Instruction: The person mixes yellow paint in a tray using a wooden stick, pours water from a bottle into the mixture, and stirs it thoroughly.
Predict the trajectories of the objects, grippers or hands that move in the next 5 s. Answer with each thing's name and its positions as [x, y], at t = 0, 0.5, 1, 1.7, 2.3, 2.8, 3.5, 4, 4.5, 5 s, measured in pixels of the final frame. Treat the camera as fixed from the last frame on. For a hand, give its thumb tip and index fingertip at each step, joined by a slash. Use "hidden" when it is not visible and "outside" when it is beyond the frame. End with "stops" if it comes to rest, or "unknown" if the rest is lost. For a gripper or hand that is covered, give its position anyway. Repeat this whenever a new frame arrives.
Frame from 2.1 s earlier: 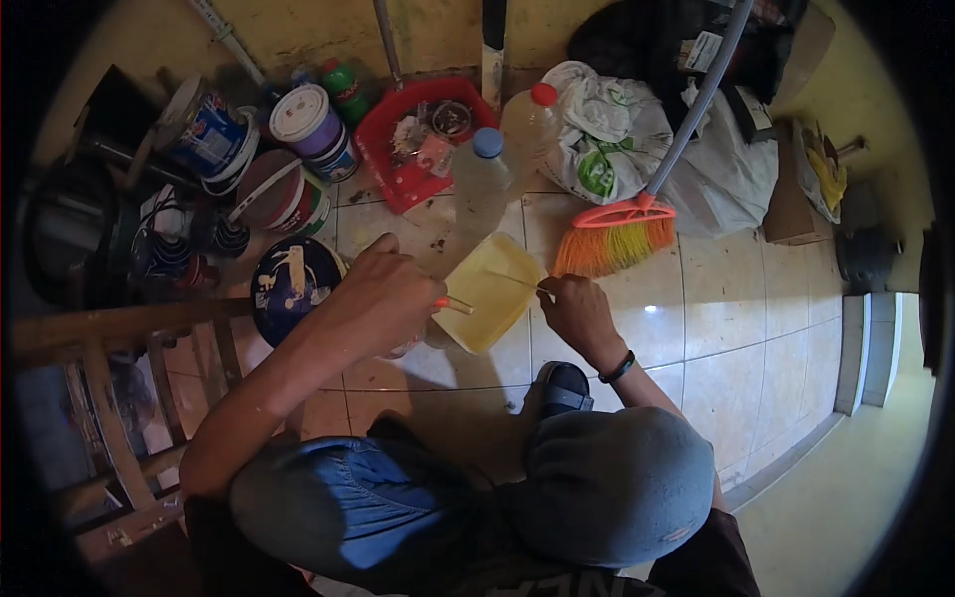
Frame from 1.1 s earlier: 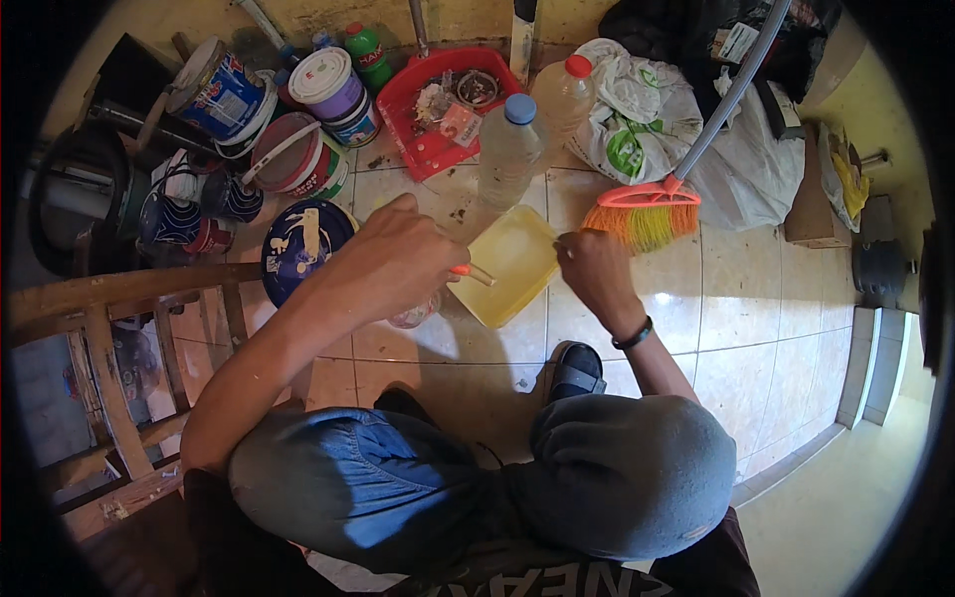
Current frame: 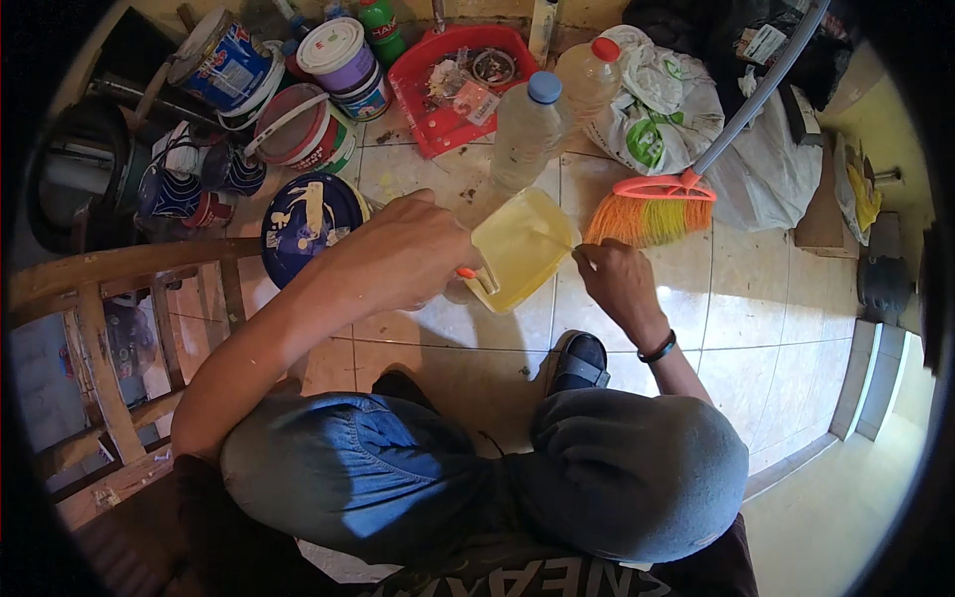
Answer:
wooden stirring stick: [557, 243] [537, 259] [511, 273] [558, 250] [544, 255] [560, 228] [527, 280] [523, 280] [535, 277] [505, 295]
paintbrush with orange-tipped handle: [480, 276] [472, 270] [469, 271] [478, 271] [482, 267] [483, 269] [478, 270] [471, 274] [479, 250] [486, 227]
left hand: [435, 283]/[459, 267] [434, 269]/[455, 265] [428, 275]/[452, 266] [436, 278]/[464, 269] [441, 274]/[465, 264] [435, 277]/[463, 265] [431, 276]/[456, 266] [427, 284]/[453, 267] [452, 253]/[450, 237] [461, 233]/[459, 217]
right hand: [579, 259]/[581, 260] [558, 272]/[558, 270] [530, 278]/[536, 279] [584, 263]/[589, 263] [570, 277]/[572, 277] [583, 225]/[597, 224] [556, 285]/[560, 287] [555, 295]/[559, 293] [559, 292]/[557, 285] [534, 313]/[533, 302]

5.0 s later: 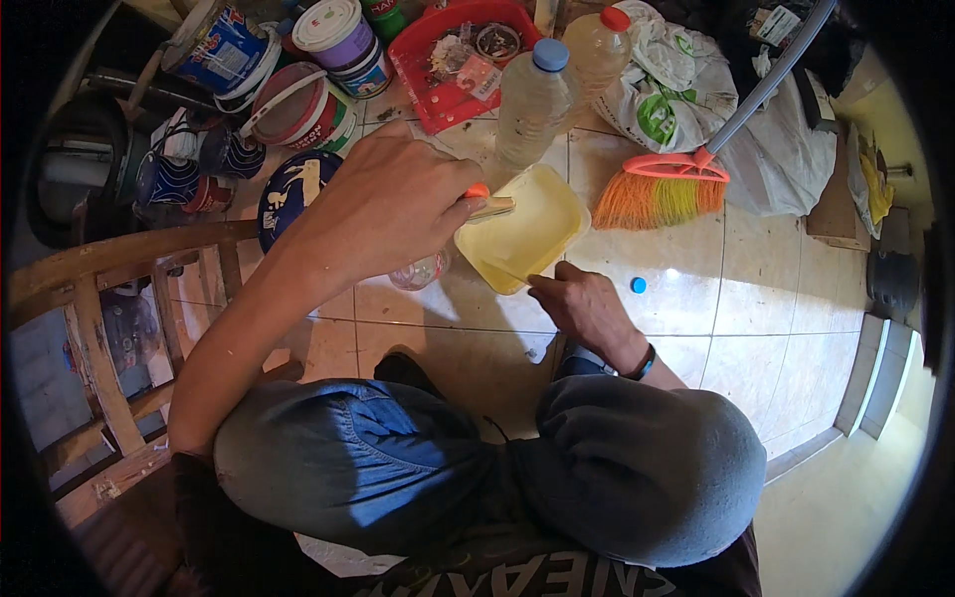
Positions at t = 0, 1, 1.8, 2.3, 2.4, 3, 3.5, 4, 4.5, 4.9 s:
wooden stirring stick: [510, 275] [573, 214] [528, 247] [578, 225] [578, 232] [574, 249] [565, 221] [574, 227] [570, 259] [582, 236]
paintbrush with orange-tipped handle: [489, 201] [495, 209] [496, 206] [495, 209] [497, 211] [494, 201] [492, 207] [510, 225] [503, 215] [501, 234]
left hand: [463, 208]/[461, 191] [467, 214]/[460, 203] [470, 213]/[468, 197] [470, 214]/[462, 202] [471, 215]/[464, 205] [475, 208]/[468, 194] [479, 209]/[471, 197] [493, 223]/[479, 211] [481, 201]/[465, 193] [470, 251]/[474, 232]
right hand: [541, 293]/[539, 282] [588, 236]/[593, 235] [544, 265]/[548, 262] [605, 231]/[607, 229] [597, 233]/[600, 229] [614, 265]/[615, 263] [585, 257]/[582, 236] [607, 247]/[607, 246] [596, 294]/[594, 274] [623, 256]/[610, 270]

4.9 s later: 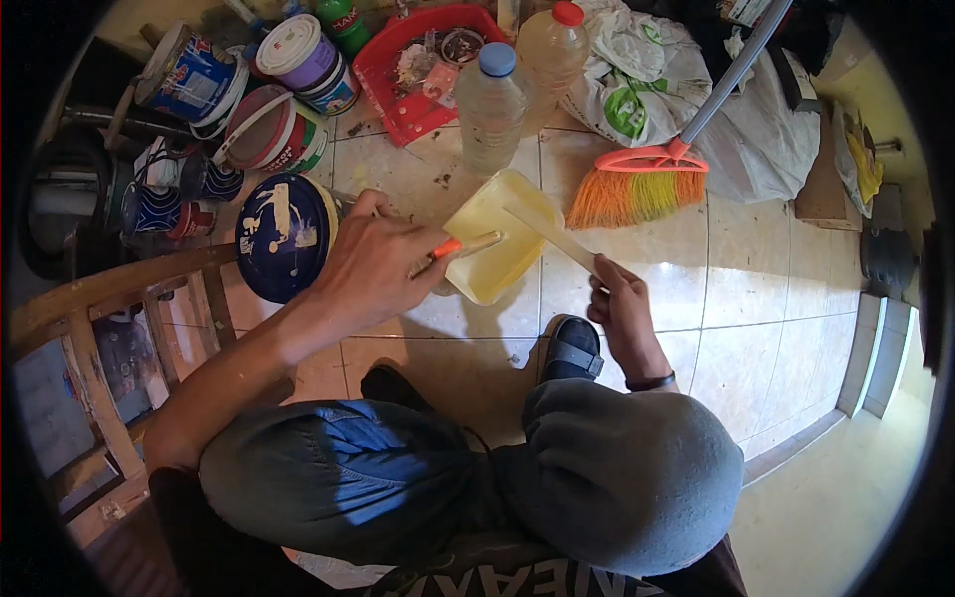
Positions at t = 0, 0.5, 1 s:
wooden stirring stick: [557, 239] [558, 273] [582, 258]
paintbrush with orange-tipped handle: [469, 245] [478, 265] [463, 265]
left hand: [438, 263]/[441, 244] [442, 302]/[449, 276] [423, 316]/[433, 290]
right hand: [600, 256]/[588, 271] [603, 301]/[607, 315] [627, 284]/[613, 299]

